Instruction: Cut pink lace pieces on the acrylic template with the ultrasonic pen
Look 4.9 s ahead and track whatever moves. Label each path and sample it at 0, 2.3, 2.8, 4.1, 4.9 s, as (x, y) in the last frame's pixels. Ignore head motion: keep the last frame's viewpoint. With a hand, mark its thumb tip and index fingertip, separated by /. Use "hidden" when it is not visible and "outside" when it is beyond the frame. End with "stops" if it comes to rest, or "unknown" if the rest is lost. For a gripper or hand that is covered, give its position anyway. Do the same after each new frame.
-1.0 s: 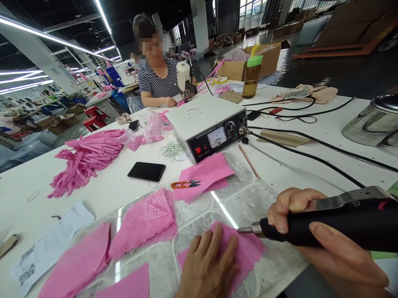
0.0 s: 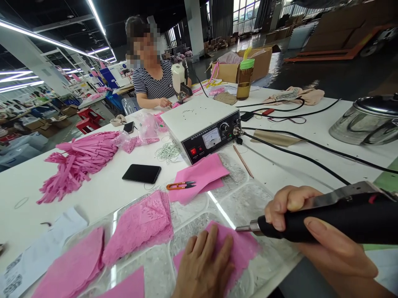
pink lace piece with mesh lining: (224, 252) hidden outside outside outside
pink lace piece with mesh lining: (126, 286) (126, 286) (126, 286) outside outside
left hand: (229, 258)/(231, 237) outside outside outside outside/(74, 296)
right hand: (310, 215)/(300, 213) outside outside unknown

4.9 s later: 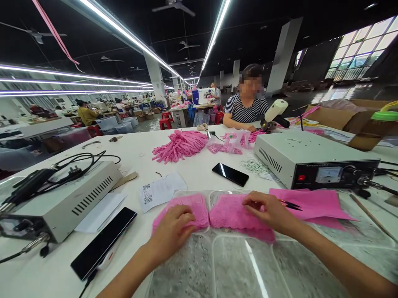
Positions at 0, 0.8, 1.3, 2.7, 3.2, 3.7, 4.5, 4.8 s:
pink lace piece: (239, 210) (241, 205) (226, 255) (222, 272) stops
pink lace piece: hidden hidden (240, 212) (236, 208) (238, 212) (253, 212) (371, 281) (385, 282)
left hand: (192, 224)/(193, 223) (216, 208)/(219, 216) (194, 273)/(200, 281) (220, 220)/(217, 217) (219, 215)/(215, 208) (248, 220)/(234, 215) (284, 287)/(293, 294) (292, 293)/(297, 294)
right hand: (241, 205)/(242, 209) (261, 210)/(259, 216) (260, 265)/(250, 278) (235, 220)/(236, 228) (215, 211)/(215, 207) (233, 190)/(233, 188) outside (379, 292)/(369, 292)

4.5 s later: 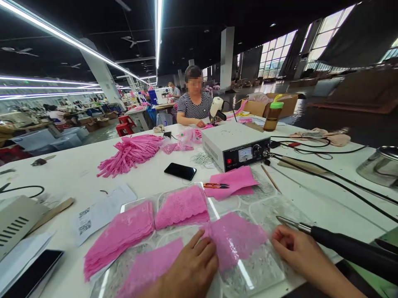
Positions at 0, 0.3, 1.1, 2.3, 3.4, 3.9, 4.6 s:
pink lace piece: (235, 238) (235, 240) (243, 269) stops
pink mesh lining piece: hidden hidden (233, 180) (232, 180) (243, 239) (243, 245) (238, 246)
left hand: (212, 263)/(219, 265) (217, 266)/(221, 265) (222, 191)/(221, 185) (224, 193)/(224, 187) (226, 227)/(231, 214) (216, 259)/(223, 254) (217, 279)/(221, 278)
right hand: (271, 241)/(279, 251) (265, 236)/(263, 239) (227, 193)/(227, 189) (235, 175)/(237, 173) (266, 243)/(280, 260) (267, 245)/(283, 265) (222, 241)/(217, 247)

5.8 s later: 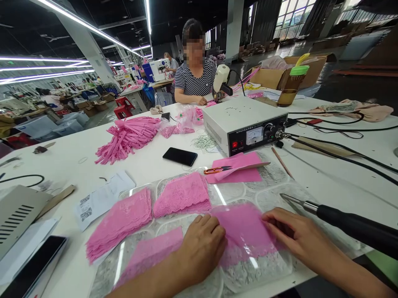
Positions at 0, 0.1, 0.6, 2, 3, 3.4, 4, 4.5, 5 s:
pink mesh lining piece: hidden hidden hidden (238, 163) (184, 195) (154, 274) (169, 274) (164, 272) (159, 272)
left hand: (223, 237)/(221, 241) (225, 238)/(223, 242) (217, 242)/(221, 248) (230, 171)/(227, 167) (166, 204)/(173, 206) outside (171, 246)/(175, 247) (178, 239)/(180, 241) (170, 238)/(175, 239)
right hand: (266, 224)/(264, 228) (269, 223)/(266, 224) (282, 233)/(281, 239) (227, 172)/(228, 169) (211, 196)/(200, 195) (187, 265)/(169, 271) (192, 265)/(187, 266) (192, 262)/(191, 274) (183, 248)/(182, 248)

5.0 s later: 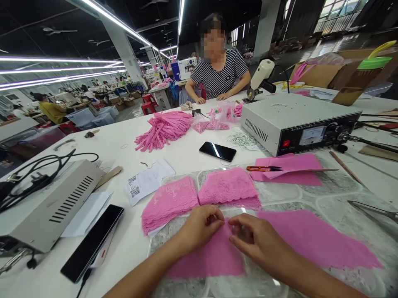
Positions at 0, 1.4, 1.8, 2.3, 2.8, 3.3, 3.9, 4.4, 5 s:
pink mesh lining piece: (311, 238) (311, 238) (311, 238) (311, 238) (311, 238) (311, 238) (311, 238) (311, 238) (301, 237)
pink mesh lining piece: (211, 253) (213, 247) (212, 250) (213, 249) (213, 250) (213, 250) (220, 247) (242, 249) (224, 239)
left hand: (218, 224)/(224, 226) (219, 227)/(220, 230) (219, 230)/(222, 231) (218, 227)/(220, 229) (217, 226)/(221, 229) (216, 224)/(222, 228) (218, 226)/(224, 222) (244, 279)/(246, 262) (225, 261)/(235, 253)
right hand: (234, 236)/(233, 236) (236, 250)/(242, 253) (235, 248)/(242, 254) (239, 254)/(242, 257) (239, 255)/(241, 260) (241, 260)/(240, 265) (246, 258)/(249, 266) (287, 250)/(288, 262) (359, 248)/(349, 242)

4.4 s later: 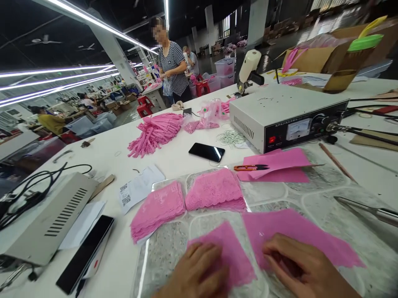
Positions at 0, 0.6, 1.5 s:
black ultrasonic pen: (382, 214) (382, 214) outside
pink mesh lining piece: (295, 234) (284, 237) (285, 233)
pink mesh lining piece: (224, 255) (206, 246) hidden
left hand: (224, 285)/(227, 267) (207, 268)/(217, 259) (324, 258)/(348, 250)
right hand: (266, 254)/(267, 266) (335, 249)/(325, 244) outside

